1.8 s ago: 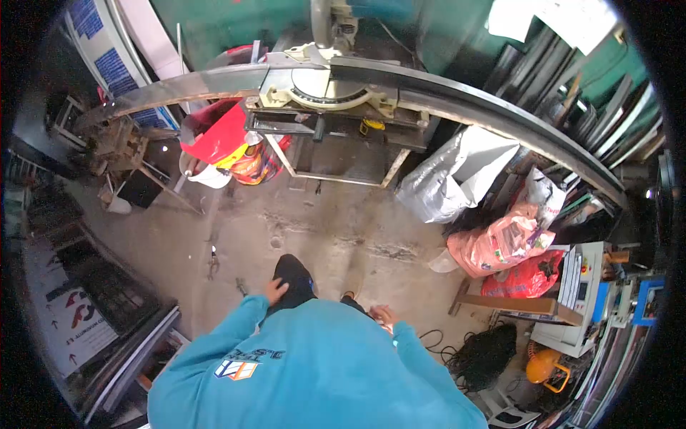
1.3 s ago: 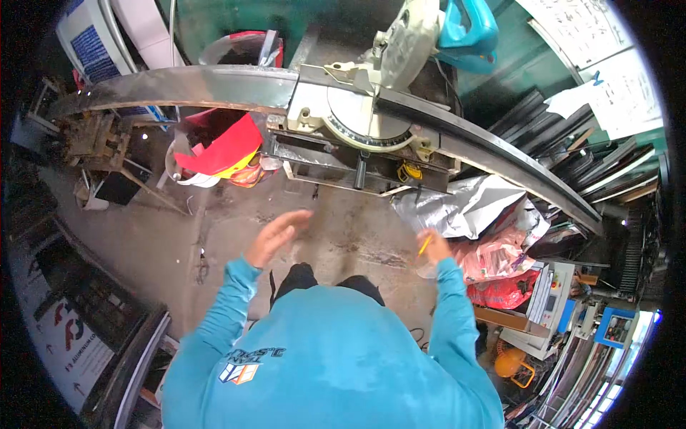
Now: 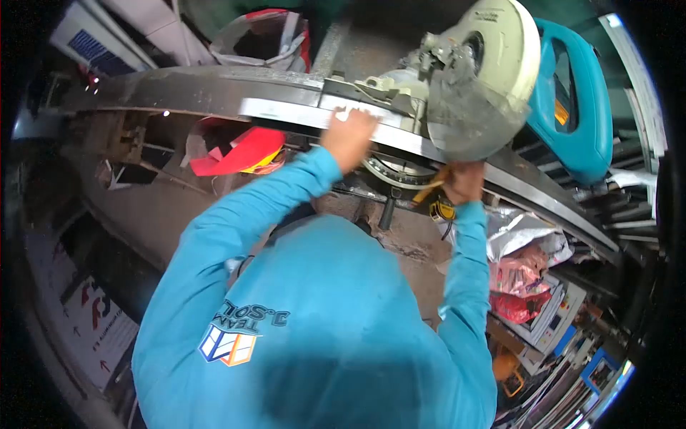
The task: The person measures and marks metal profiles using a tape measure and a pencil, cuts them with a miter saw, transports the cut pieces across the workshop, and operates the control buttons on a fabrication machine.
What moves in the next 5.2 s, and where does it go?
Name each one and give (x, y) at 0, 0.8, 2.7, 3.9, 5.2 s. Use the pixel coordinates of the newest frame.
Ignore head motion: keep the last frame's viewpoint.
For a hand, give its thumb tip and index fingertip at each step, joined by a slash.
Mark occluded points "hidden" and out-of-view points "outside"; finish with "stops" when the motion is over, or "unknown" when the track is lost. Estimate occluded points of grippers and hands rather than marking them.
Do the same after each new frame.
long black metal profile with white film: (495, 177) (383, 119) (353, 124) stops
yellow tape measure: (442, 211) (440, 209) (414, 224) (410, 195) (524, 187)
yellow pencil: (431, 187) (420, 216) (432, 240) (420, 219) (520, 198)
left hand: (367, 149)/(375, 121) (313, 115)/(304, 85) (271, 149)/(274, 144) (219, 112)/(225, 113) (263, 113)/(265, 86)
right hand: (442, 168)/(452, 150) (428, 208)/(452, 195) (403, 233)/(407, 210) (396, 205)/(403, 179) (513, 190)/(516, 172)

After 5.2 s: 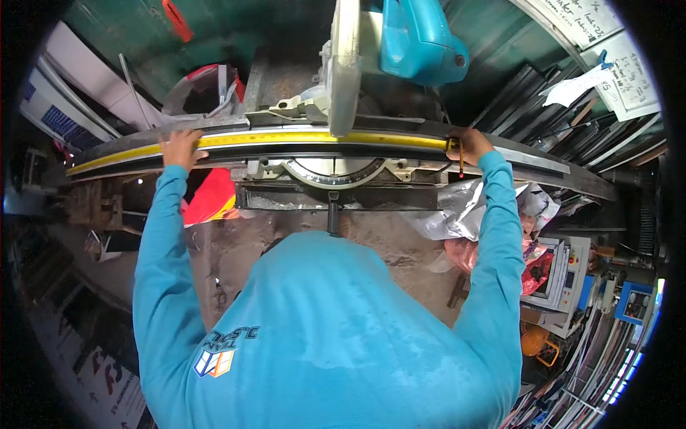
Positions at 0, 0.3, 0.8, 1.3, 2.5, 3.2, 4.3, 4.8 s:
yellow tape measure: (453, 146) (443, 141) (445, 136) (446, 135) (490, 143) (506, 148) (548, 153) (564, 160)
yellow pencil: (461, 161) (455, 151) (456, 135) (453, 133) (494, 141) (507, 153) (540, 149) hidden
left hand: (203, 156)/(201, 133) (168, 166)/(159, 143) (222, 149)/(210, 132) (222, 147)/(211, 134) unknown
right hand: (449, 156)/(449, 139) (443, 151)/(442, 134) (438, 139)/(445, 132) (436, 142)/(439, 128) (487, 141)/(493, 136) (498, 147)/(504, 140) (535, 150)/(538, 146) (552, 157)/(555, 152)

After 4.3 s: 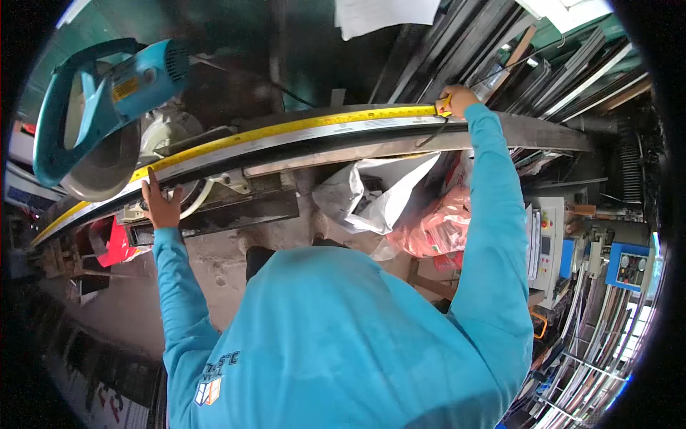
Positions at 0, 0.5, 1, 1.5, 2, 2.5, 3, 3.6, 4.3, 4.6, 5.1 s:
yellow tape measure: (444, 107) (482, 111) (491, 111) (494, 113) (495, 114) (490, 113) (488, 113) (488, 113) (500, 111) (458, 107) (404, 108)
yellow pencil: (447, 104) hidden hidden hidden hidden hidden hidden hidden (503, 116) (463, 114) (413, 114)
left hand: (179, 187)/(151, 168) (179, 190)/(155, 164) (178, 191)/(156, 162) (177, 193)/(154, 163) (177, 193)/(152, 163) (174, 194)/(153, 165) (176, 194)/(152, 165) (177, 194)/(154, 163) (186, 191)/(158, 162) (184, 192)/(169, 163) (188, 191)/(159, 166)
right hand: (438, 106)/(444, 100) (476, 111)/(481, 104) (481, 109)/(489, 105) (488, 110)/(491, 104) (487, 112)/(491, 106) (483, 111)/(486, 104) (481, 112)/(485, 105) (481, 113)/(482, 104) (496, 109)/(495, 102) (454, 108)/(455, 99) (394, 107)/(399, 103)

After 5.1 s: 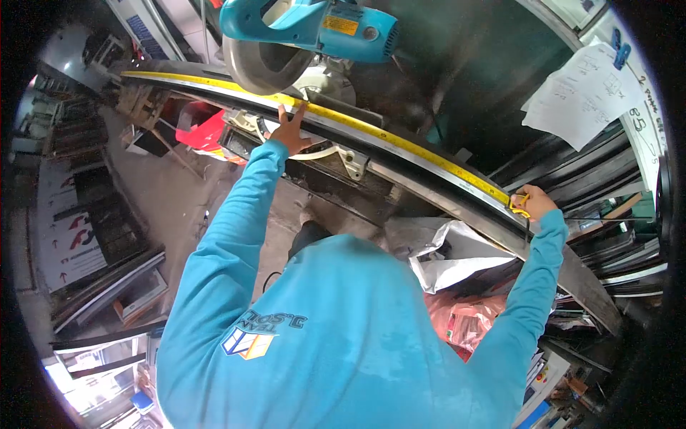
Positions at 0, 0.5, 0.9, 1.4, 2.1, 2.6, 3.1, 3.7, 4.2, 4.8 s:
yellow pencil: (521, 212) (522, 211) (534, 201) (354, 293) outside outside outside outside outside (311, 420)
left hand: (312, 142)/(302, 104) (314, 141)/(301, 104) (310, 136)/(294, 101) (305, 258)/(304, 248) (332, 324)/(340, 315) (326, 401)/(334, 391) outside outside (321, 414)/(323, 406) (291, 426)/(293, 419)
right hand: (512, 198)/(516, 196) (510, 198)/(516, 197) (525, 187)/(531, 191) (359, 299)/(362, 303) outside/(314, 423) outside outside outside outside outside/(291, 427)

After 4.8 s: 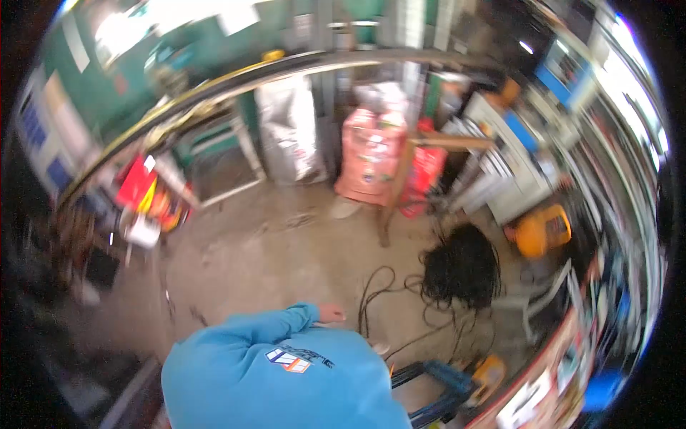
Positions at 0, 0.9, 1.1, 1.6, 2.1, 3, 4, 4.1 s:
yellow pencil: (370, 315) (332, 246) (313, 227) (261, 165) (219, 172) (242, 172) (135, 119) (134, 118)
left hand: (345, 320)/(343, 319) (215, 258)/(216, 262) (203, 237)/(204, 242) (163, 185)/(166, 188) (150, 151)/(154, 152) (128, 146)/(131, 146) (110, 148)/(110, 146) (111, 148)/(110, 146)
right hand: (387, 366)/(385, 368) (313, 250)/(316, 257) (300, 236)/(303, 240) (251, 173)/(252, 177) (211, 177)/(211, 181) (241, 166)/(240, 177) (132, 122)/(134, 125) (129, 121)/(131, 124)

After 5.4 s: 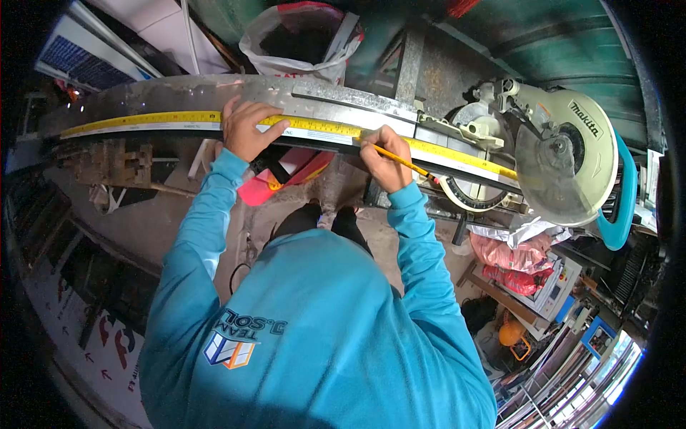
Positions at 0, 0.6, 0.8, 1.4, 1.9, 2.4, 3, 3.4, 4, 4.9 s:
yellow tape measure: (581, 207) (581, 207) (581, 207) (581, 207) (581, 207) (581, 207) (581, 208) (582, 213) (579, 213) (515, 238)
yellow pencil: (401, 161) (402, 159) (401, 159) (400, 159) (424, 233) (523, 245) (572, 210) hidden hidden (525, 250)
left hand: (283, 125)/(278, 114) (285, 124)/(278, 113) (286, 124)/(279, 114) (285, 124)/(279, 113) (285, 124)/(279, 114) (283, 123)/(280, 111) (262, 118)/(260, 109) (278, 123)/(271, 112) (285, 122)/(277, 111) (255, 209)/(241, 196)
right hand: (366, 145)/(370, 146) (366, 146)/(371, 145) (366, 146)/(371, 146) (367, 144)/(375, 146) (396, 213)/(391, 206) (522, 232)/(526, 227) (573, 208)/(583, 206) (576, 200)/(588, 196) (554, 174)/(565, 167) (523, 254)/(535, 247)

